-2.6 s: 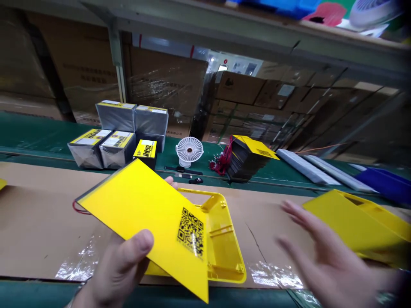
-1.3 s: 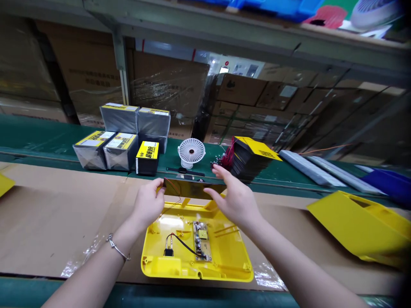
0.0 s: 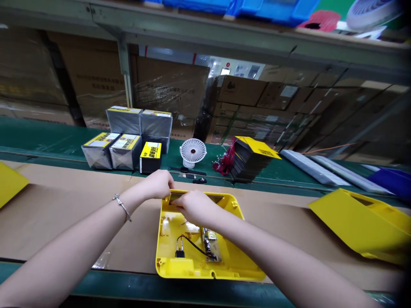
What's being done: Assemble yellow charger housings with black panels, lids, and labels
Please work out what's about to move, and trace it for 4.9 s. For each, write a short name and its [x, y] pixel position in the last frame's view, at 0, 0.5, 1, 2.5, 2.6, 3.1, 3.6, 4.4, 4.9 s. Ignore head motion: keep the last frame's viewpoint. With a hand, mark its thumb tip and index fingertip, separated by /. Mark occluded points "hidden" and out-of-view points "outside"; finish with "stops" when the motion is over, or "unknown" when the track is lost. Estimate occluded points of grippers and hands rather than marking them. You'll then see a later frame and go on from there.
yellow charger housing with circuit board: [208, 239] [212, 244] [195, 208] [195, 211] [196, 212] [198, 207] stops
yellow printed label with window cutout: [152, 150] [152, 150] [152, 150] [151, 155] [141, 154] [194, 265] [219, 280] [195, 230] [171, 212]
white 3M backing paper: hidden hidden hidden hidden hidden [193, 265] [216, 277] hidden hidden
left hand: [177, 192]/[171, 193] [170, 192]/[174, 193] [173, 211]/[172, 179] [149, 161]/[147, 162] [139, 155]/[138, 156] [193, 227]/[189, 202] [203, 250]/[234, 244] [175, 207]/[217, 216] [140, 178]/[182, 173]
right hand: [178, 207]/[177, 211] [233, 196]/[230, 197] [218, 208]/[217, 194] [209, 184]/[206, 184] [209, 183]/[206, 183] [229, 193]/[221, 192] [229, 215]/[230, 215] unknown

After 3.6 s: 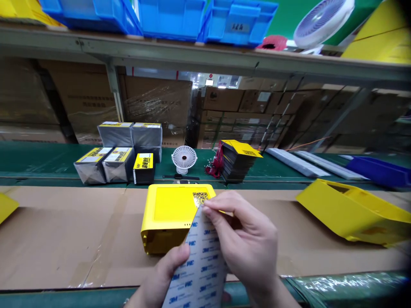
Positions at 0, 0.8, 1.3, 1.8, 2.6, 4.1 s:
yellow printed label with window cutout: [199, 265] [182, 228] [161, 215] [192, 228] [197, 243] [187, 239]
left hand: [187, 243]/[217, 237] [163, 209]/[201, 213] [129, 186]/[170, 179] [172, 215]/[195, 192] [190, 210]/[183, 197] [184, 203]/[179, 193]

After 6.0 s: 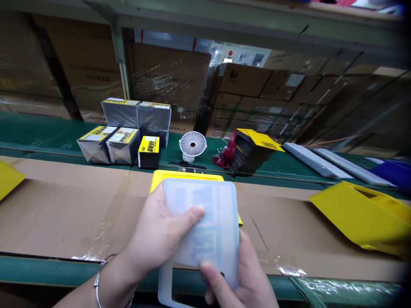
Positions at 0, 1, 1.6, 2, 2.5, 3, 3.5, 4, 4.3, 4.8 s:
yellow printed label with window cutout: [199, 244] [202, 244] [203, 221] [215, 232] [213, 220] [194, 195] stops
left hand: [206, 202]/[196, 187] [206, 205]/[197, 189] [180, 204]/[178, 183] [191, 208]/[182, 177] [186, 230]/[206, 192] [187, 216]/[189, 184] [191, 215]/[191, 182] [190, 212]/[190, 182] stops

